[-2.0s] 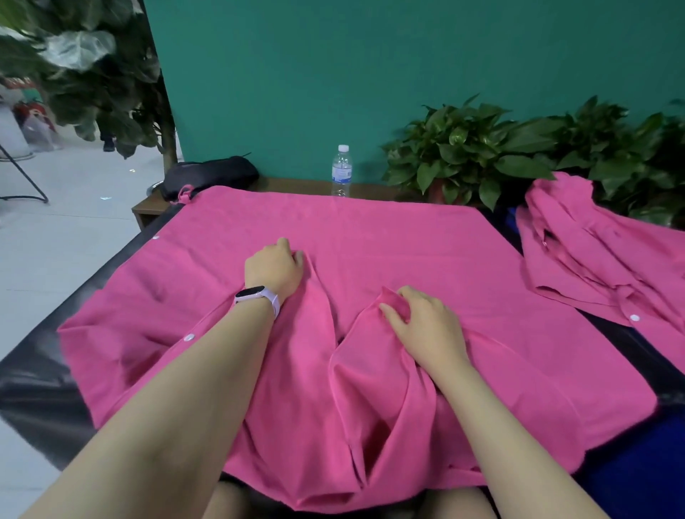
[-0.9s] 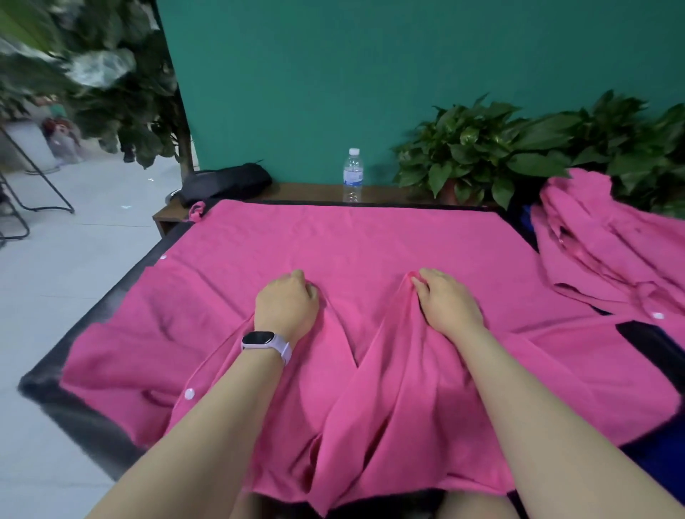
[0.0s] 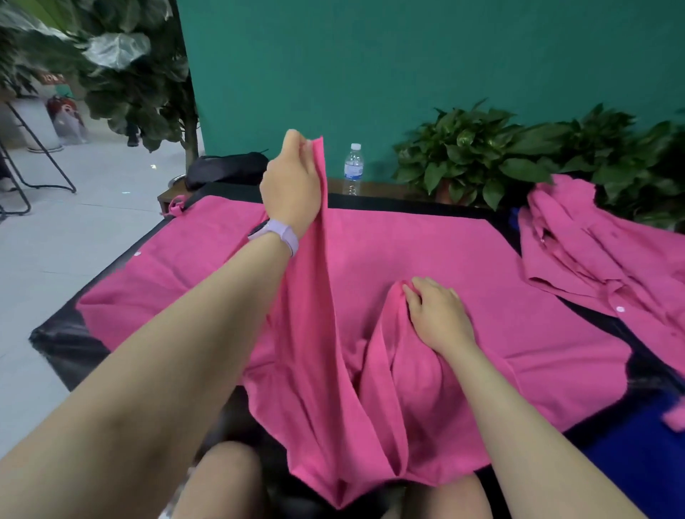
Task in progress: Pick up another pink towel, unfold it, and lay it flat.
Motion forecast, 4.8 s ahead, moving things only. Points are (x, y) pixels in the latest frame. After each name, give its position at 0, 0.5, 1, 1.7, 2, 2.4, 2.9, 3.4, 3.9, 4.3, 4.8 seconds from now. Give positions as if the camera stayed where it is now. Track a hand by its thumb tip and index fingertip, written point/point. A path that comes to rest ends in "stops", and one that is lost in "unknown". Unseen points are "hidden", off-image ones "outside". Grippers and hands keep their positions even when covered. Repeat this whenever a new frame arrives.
pink towel with buttons: (359, 321) (353, 311) (347, 308) (349, 325) (349, 344) (349, 349) (348, 328) (338, 327) (332, 328) (344, 351) (346, 364)
left hand: (302, 144)/(298, 159) (307, 232)/(297, 235) (303, 232)/(299, 236) (291, 260)/(288, 264) (284, 278)/(280, 283) (274, 183)/(269, 200) (286, 213)/(286, 213) (277, 238)/(280, 232) (278, 241)/(279, 234) (268, 265)/(270, 258) (272, 279)/(247, 275)
right hand: (410, 289)/(412, 302) (412, 274)/(420, 288) (404, 229)/(410, 236) (406, 256)/(411, 270) (410, 273)/(418, 292) (385, 284)/(406, 298) (386, 279)/(407, 295) (386, 192)/(392, 196) (387, 241)/(395, 247) (392, 271)/(401, 276) (394, 282)/(405, 290)

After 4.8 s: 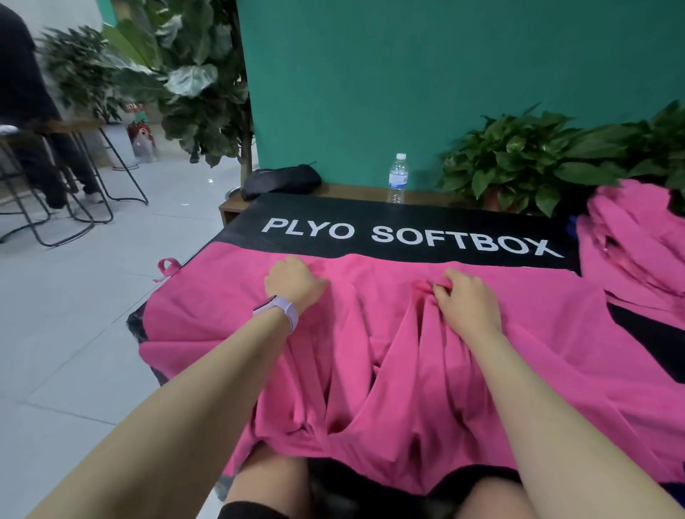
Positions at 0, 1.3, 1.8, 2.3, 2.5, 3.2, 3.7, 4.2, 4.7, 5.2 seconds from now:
pink towel with buttons: (391, 364) (384, 345) (386, 351) (394, 344) (406, 340) (411, 354) (410, 345) (408, 340) (401, 345) (401, 354)
left hand: (322, 280)/(299, 276) (324, 239)/(323, 234) (326, 231)/(326, 232) (407, 270)/(396, 278) (401, 210)/(397, 218) (431, 265)/(408, 273) (422, 253)/(405, 264) (413, 252)/(397, 263) (409, 250)/(390, 260) (469, 291)/(466, 262)
right hand: (440, 286)/(452, 294) (454, 208)/(461, 234) (459, 258)/(458, 259) (490, 235)/(499, 255) (489, 237)/(489, 247) (573, 278)/(582, 289) (598, 262)/(595, 271) (580, 272)/(584, 282) (577, 270)/(584, 282) (579, 271)/(591, 281)

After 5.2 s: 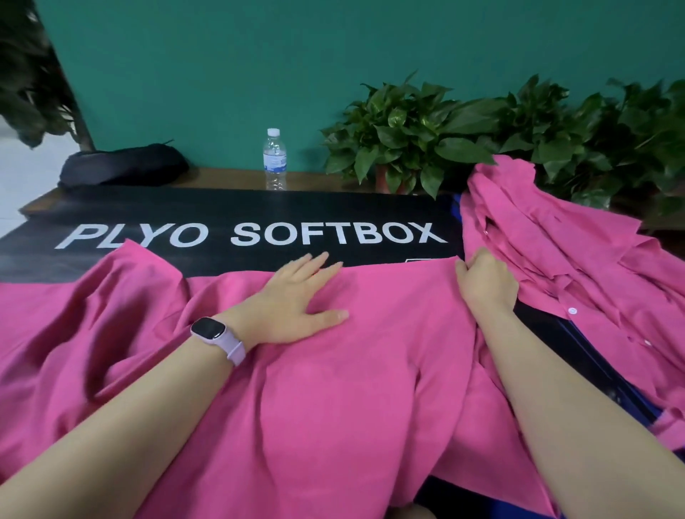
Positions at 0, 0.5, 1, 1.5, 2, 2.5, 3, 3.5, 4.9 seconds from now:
pink towel with buttons: (273, 401) (268, 401) (244, 401) (220, 406) (241, 400) (234, 403) (225, 404) (216, 404) (234, 408)
left hand: (343, 313)/(342, 270) (321, 313)/(317, 271) (312, 289)/(304, 250) (266, 250)/(267, 252) (98, 291)/(68, 296) outside outside outside (77, 319)/(43, 295)
right hand: (464, 262)/(476, 271) (463, 260)/(476, 263) (311, 239)/(313, 254) (271, 258)/(257, 270) (241, 290)/(223, 269) (239, 290)/(221, 269) (200, 289)/(194, 289) (174, 303)/(174, 299) (289, 286)/(302, 265)

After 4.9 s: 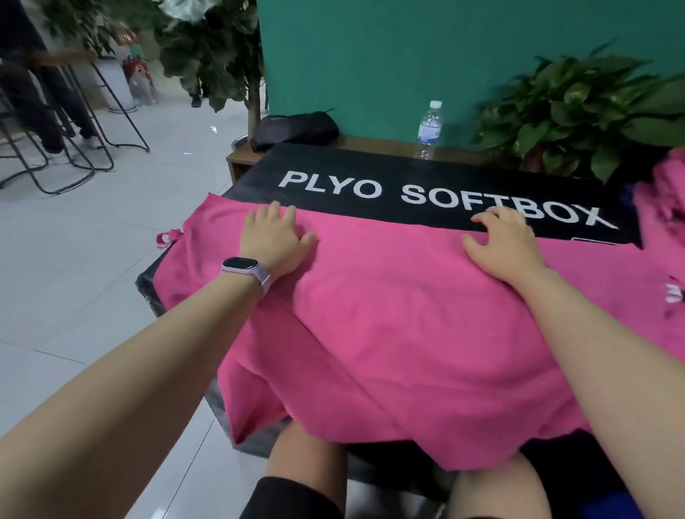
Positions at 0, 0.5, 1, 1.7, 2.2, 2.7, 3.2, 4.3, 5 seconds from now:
pink towel with buttons: (407, 326) (405, 312) (402, 349) (396, 372) (400, 363) (415, 336) (416, 342) (430, 326) (434, 343)
left hand: (315, 235)/(289, 215) (347, 213)/(335, 192) (327, 266)/(316, 238) (306, 281)/(307, 262) (314, 248)/(285, 262) (346, 222)/(310, 222) (414, 248)/(403, 241) (448, 224)/(434, 214) (390, 286)/(370, 251)
right hand: (465, 240)/(474, 225) (473, 217)/(481, 207) (498, 282)/(543, 268) (502, 315)/(551, 296) (525, 290)/(561, 301) (520, 249)/(554, 268) (544, 267)/(557, 273) (596, 244)/(640, 232) (423, 272)/(433, 251)

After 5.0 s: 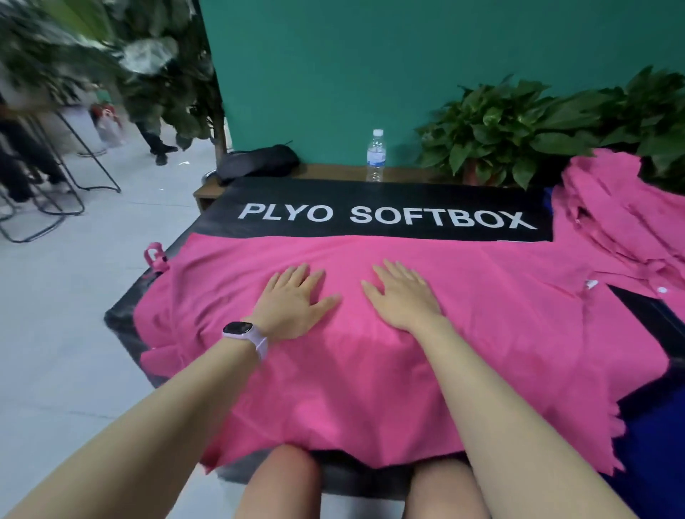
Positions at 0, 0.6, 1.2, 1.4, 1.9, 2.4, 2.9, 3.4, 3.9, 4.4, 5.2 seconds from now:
pink towel with buttons: (380, 342) (374, 347) (361, 327) (355, 316) (354, 310) (362, 318) (358, 291) (357, 268) (336, 240) (335, 254) (343, 247)
left hand: (335, 296)/(319, 268) (231, 275)/(211, 258) (253, 247)/(232, 230) (255, 237)/(235, 223) (271, 235)/(262, 237) (337, 261)/(320, 239) (340, 238)/(324, 220) (342, 220)/(329, 212) (377, 246)/(374, 237) (403, 274)/(402, 252) (408, 271)/(405, 253)
right hand: (364, 281)/(375, 262) (339, 287)/(375, 262) (323, 263)/(353, 241) (323, 252)/(352, 233) (340, 226)/(350, 223) (426, 263)/(441, 247) (423, 232)/(433, 220) (419, 216)/(429, 205) (511, 239)/(515, 233) (527, 269)/(550, 295) (606, 287)/(595, 292)

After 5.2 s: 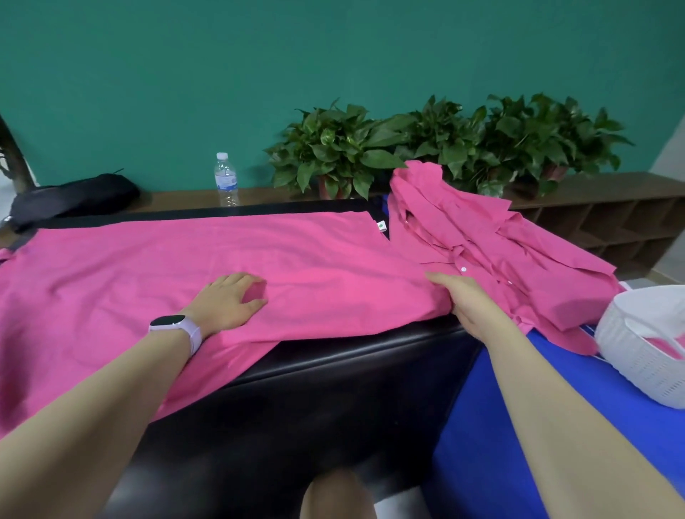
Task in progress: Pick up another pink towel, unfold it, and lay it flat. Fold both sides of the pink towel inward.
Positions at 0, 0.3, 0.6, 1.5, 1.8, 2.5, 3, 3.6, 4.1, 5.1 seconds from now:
pink towel with buttons: (182, 289) (186, 286) (206, 282) (250, 277) (253, 278) (245, 288) (242, 293) (237, 299) (188, 327) (177, 337)
left hand: (264, 298)/(261, 279) (299, 267)/(297, 264) (363, 257)/(357, 248) (380, 259)/(365, 242) (376, 258)/(365, 252) (393, 278)/(374, 256) (393, 278)/(374, 256) (379, 274)/(367, 273) (293, 317)/(289, 292) outside
right hand: (424, 277)/(419, 282) (438, 292)/(424, 288) (424, 297)/(417, 297) (436, 299)/(444, 325) (452, 325)/(438, 335) (460, 352)/(450, 365) (464, 367)/(449, 370) (467, 389)/(459, 393) (325, 323)/(326, 322) (48, 386)/(71, 352)

